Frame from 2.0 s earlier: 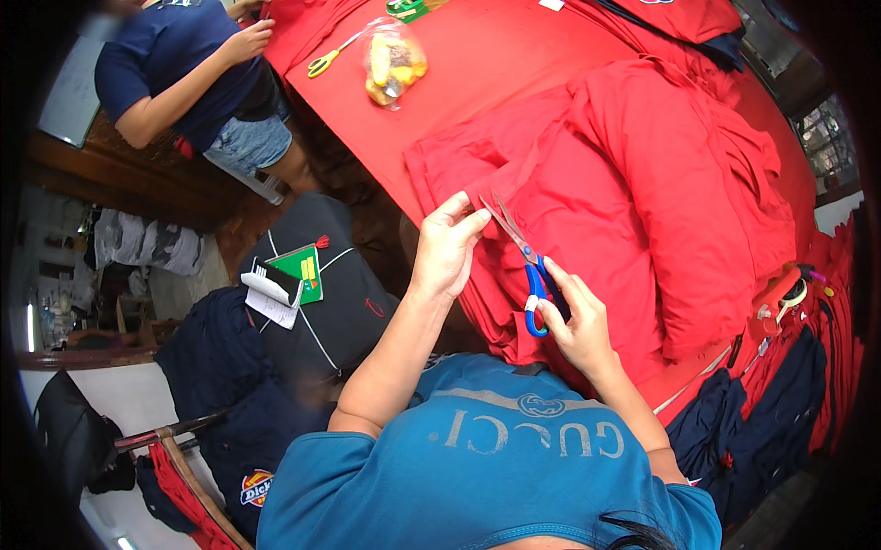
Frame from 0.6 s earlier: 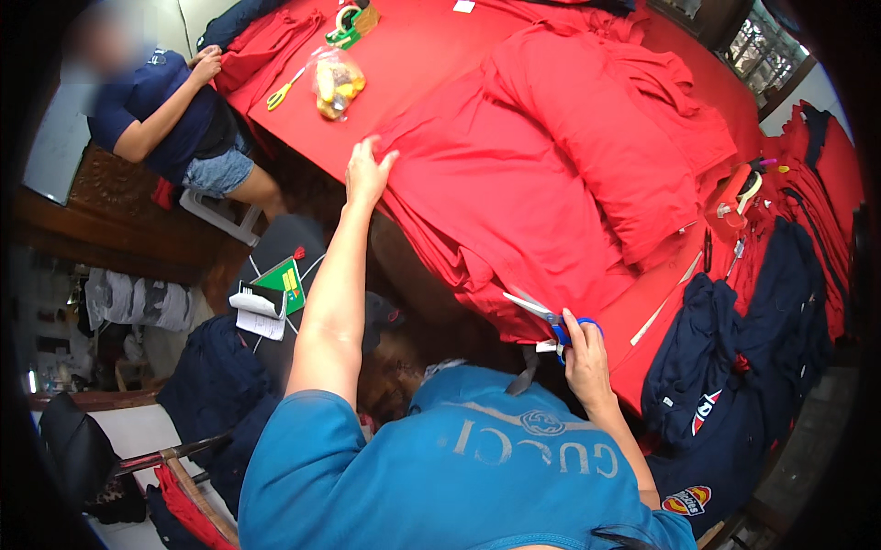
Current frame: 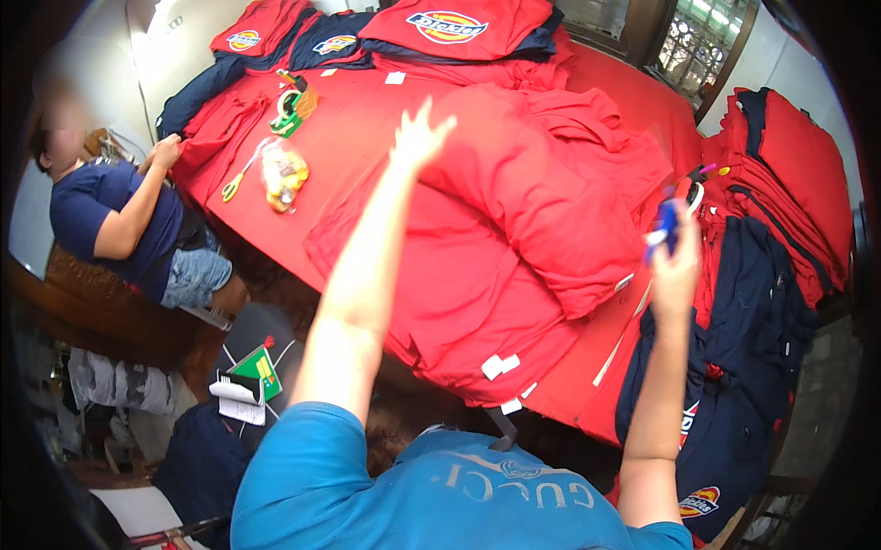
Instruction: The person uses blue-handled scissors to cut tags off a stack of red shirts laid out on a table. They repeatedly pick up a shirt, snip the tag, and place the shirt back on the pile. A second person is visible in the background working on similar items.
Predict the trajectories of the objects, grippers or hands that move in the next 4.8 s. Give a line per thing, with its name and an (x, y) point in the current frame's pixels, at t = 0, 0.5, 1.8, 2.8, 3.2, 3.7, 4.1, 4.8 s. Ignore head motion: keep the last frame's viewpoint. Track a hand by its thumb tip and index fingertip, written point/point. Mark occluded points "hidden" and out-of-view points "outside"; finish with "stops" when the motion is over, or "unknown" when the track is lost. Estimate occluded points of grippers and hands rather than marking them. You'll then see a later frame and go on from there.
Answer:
blue-handled scissors: (666, 223) (595, 200) (538, 353) (518, 412) (521, 409) (527, 407) (557, 396) (506, 353)
red shirt: (537, 192) (533, 192) (556, 193) stops
red shirt: (447, 289) (447, 289) (436, 272) (439, 289) (447, 287) (444, 283) (456, 302) (445, 288)
left hand: (459, 124)/(426, 106) (449, 136)/(435, 126) (475, 390)/(456, 407) (462, 370)/(460, 357) (470, 369)/(462, 346) (481, 373)/(468, 348) (479, 393)/(482, 377) (480, 373)/(482, 371)
right hand: (657, 236)/(675, 204) (590, 219)/(607, 187) (538, 375)/(537, 340) (525, 439)/(528, 400) (528, 437)/(534, 400) (539, 431)/(536, 397) (566, 420)/(561, 389) (503, 382)/(507, 346)

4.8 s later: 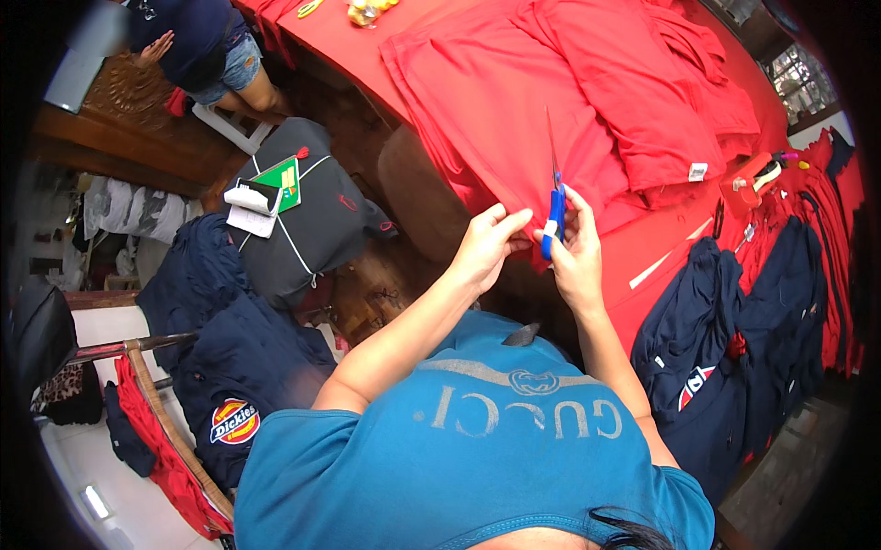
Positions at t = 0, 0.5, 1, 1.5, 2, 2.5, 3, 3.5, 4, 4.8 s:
blue-handled scissors: (557, 199) (546, 226) (475, 133) (478, 147) (503, 138) (502, 136) (502, 138) (498, 134) (514, 141) (597, 195)
red shirt: (509, 124) (510, 129) (508, 111) (511, 113) (505, 110) (506, 104) (508, 107) (508, 105) (498, 105) (504, 122)
left hand: (524, 209)/(526, 210) (425, 94)/(444, 97) (428, 94)/(429, 86) (388, 47)/(411, 48) (428, 72)/(421, 67) (434, 78)/(431, 73) (417, 68)/(427, 67) (413, 45)/(413, 43) (392, 40)/(392, 45) (403, 55)/(415, 44)
right hand: (545, 229)/(559, 195) (549, 252)/(556, 219) (490, 173)/(499, 134) (492, 182)/(499, 145) (510, 178)/(514, 147) (508, 175)/(513, 145) (509, 174)/(513, 145) (504, 172)/(510, 142) (526, 197)/(533, 145) (586, 224)/(596, 189)

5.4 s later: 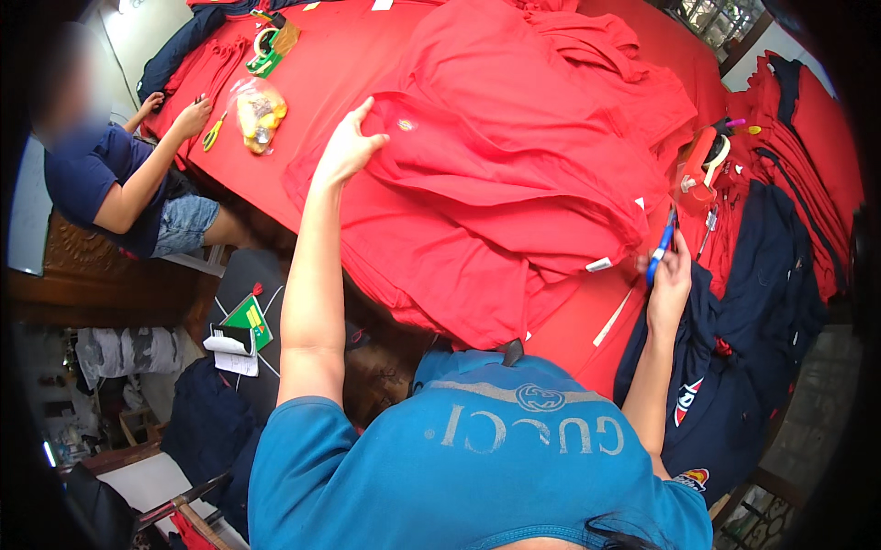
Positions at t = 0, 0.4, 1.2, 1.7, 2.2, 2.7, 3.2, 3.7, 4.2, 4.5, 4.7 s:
blue-handled scissors: (665, 241) (641, 277) (638, 288) (638, 288) (638, 288) (638, 288) (638, 288) (650, 282) (577, 358) (561, 366) (566, 366)
red shirt: (516, 179) (512, 176) (518, 204) (511, 197) (493, 181) (469, 168) (559, 151) stops
red shirt: (420, 268) (420, 268) (420, 268) (420, 268) (420, 268) (420, 268) (420, 268) (422, 236) (431, 258) (440, 268) (442, 268)
left hand: (378, 137)/(364, 103) (374, 148)/(376, 119) (466, 191)/(449, 156) (465, 175)/(445, 147) (428, 163)/(416, 142) (358, 107)/(360, 105) (379, 88)/(366, 72) (437, 306)/(422, 321) (451, 316)/(453, 322) (509, 357)/(504, 358) (479, 340)/(476, 337)
right hand: (657, 254)/(673, 233) (644, 299)/(653, 283) (717, 181)/(719, 180) (730, 187)/(734, 184) (484, 157)/(481, 153) (573, 256)/(579, 211) (663, 258)/(672, 247) (649, 291)/(662, 278) (579, 367)/(580, 332) (562, 391)/(559, 352) (566, 392)/(563, 352)

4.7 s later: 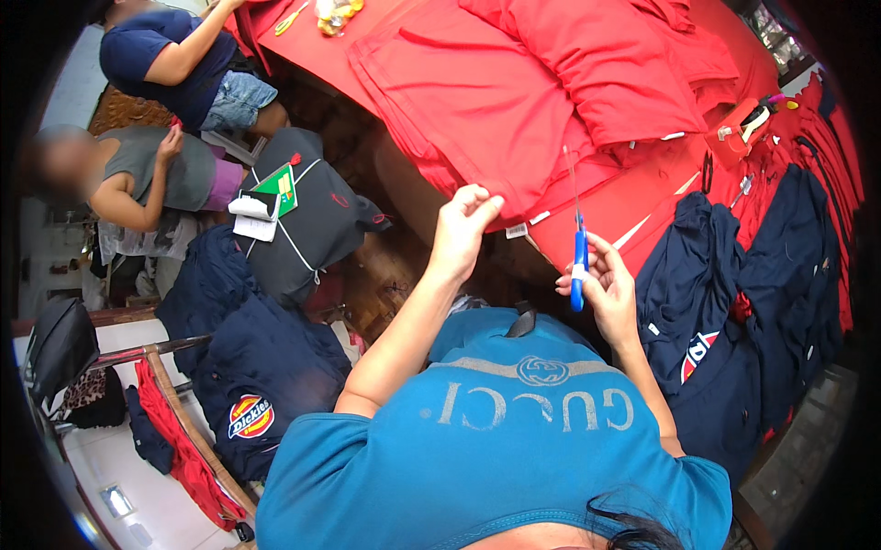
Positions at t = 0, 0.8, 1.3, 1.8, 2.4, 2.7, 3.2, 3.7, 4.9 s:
blue-handled scissors: (580, 242) (549, 244) (551, 248) (546, 235) (543, 238) (544, 231) (549, 178) (482, 140) (449, 103)
red shirt: (475, 110) (478, 99) (477, 104) (476, 101) (476, 98) (476, 100) (471, 103) (474, 96) (459, 72)
left hand: (497, 200)/(495, 198) (514, 192)/(514, 170) (511, 192)/(511, 171) (515, 197)/(517, 169) (513, 199)/(515, 165) (515, 200)/(514, 166) (499, 171)/(507, 171) (422, 107)/(422, 100) (410, 76)/(412, 62)
right hand: (575, 277)/(579, 236) (557, 280)/(568, 235) (559, 279)/(559, 243) (554, 269)/(559, 229) (550, 271)/(554, 229) (553, 265)/(552, 227) (542, 210)/(556, 168) (501, 173)/(507, 135) (460, 128)/(464, 107)

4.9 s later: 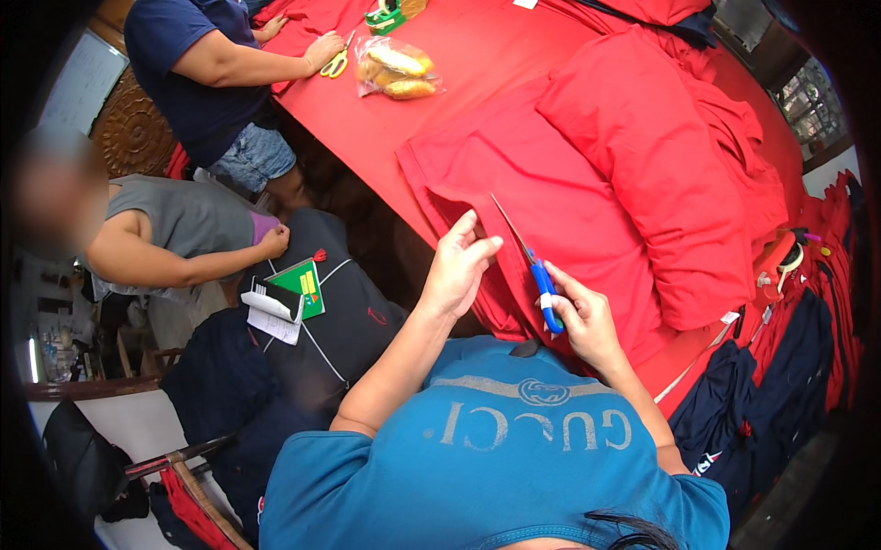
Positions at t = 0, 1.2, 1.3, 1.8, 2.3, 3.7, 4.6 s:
blue-handled scissors: (538, 272) (516, 248) (516, 250) (515, 240) (513, 240) (513, 247) (799, 354)
red shirt: (544, 220) (561, 211) (562, 204) (555, 197) (554, 195) (554, 205) (693, 262)
left hand: (499, 234)/(498, 206) (464, 193)/(467, 169) (468, 195)/(469, 167) (460, 193)/(459, 166) (461, 192)/(463, 168) (454, 195)/(459, 184) (607, 77)/(600, 65)
right hand: (547, 304)/(548, 269) (530, 279)/(528, 240) (528, 281)/(528, 237) (527, 273)/(524, 232) (531, 271)/(524, 233) (525, 279)/(527, 240) (772, 356)/(794, 338)

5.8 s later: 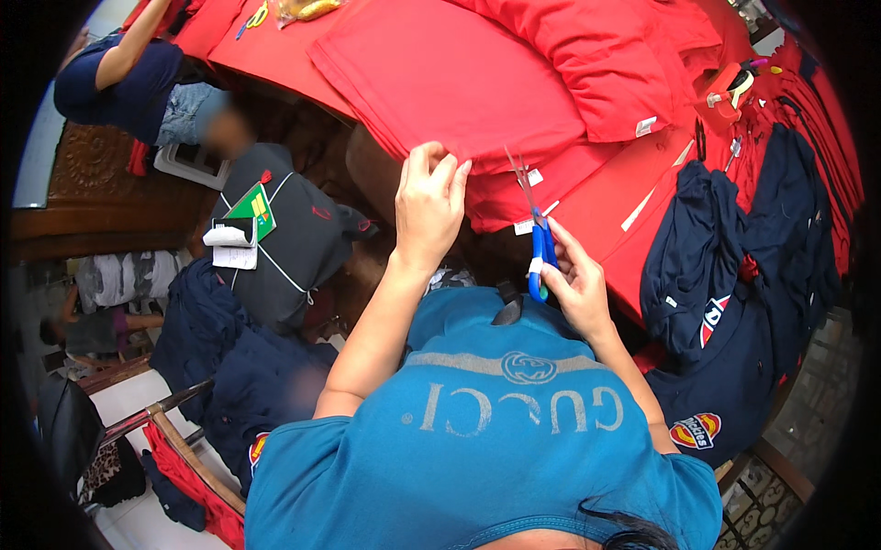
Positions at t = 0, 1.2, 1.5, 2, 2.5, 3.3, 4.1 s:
blue-handled scissors: (540, 234) (534, 231) (536, 232) (532, 229) (567, 222) (544, 203) (524, 223)
left hand: (468, 163)/(456, 167) (493, 178)/(499, 160) (495, 179)/(500, 161) (496, 182)/(498, 157) (472, 159)/(485, 151) (484, 188)/(501, 183) (465, 166)/(458, 131)
right hand: (542, 270)/(548, 224) (541, 267)/(549, 220) (546, 269)/(547, 224) (545, 261)/(546, 218) (574, 248)/(565, 214) (542, 236)/(551, 193) (528, 260)/(541, 211)

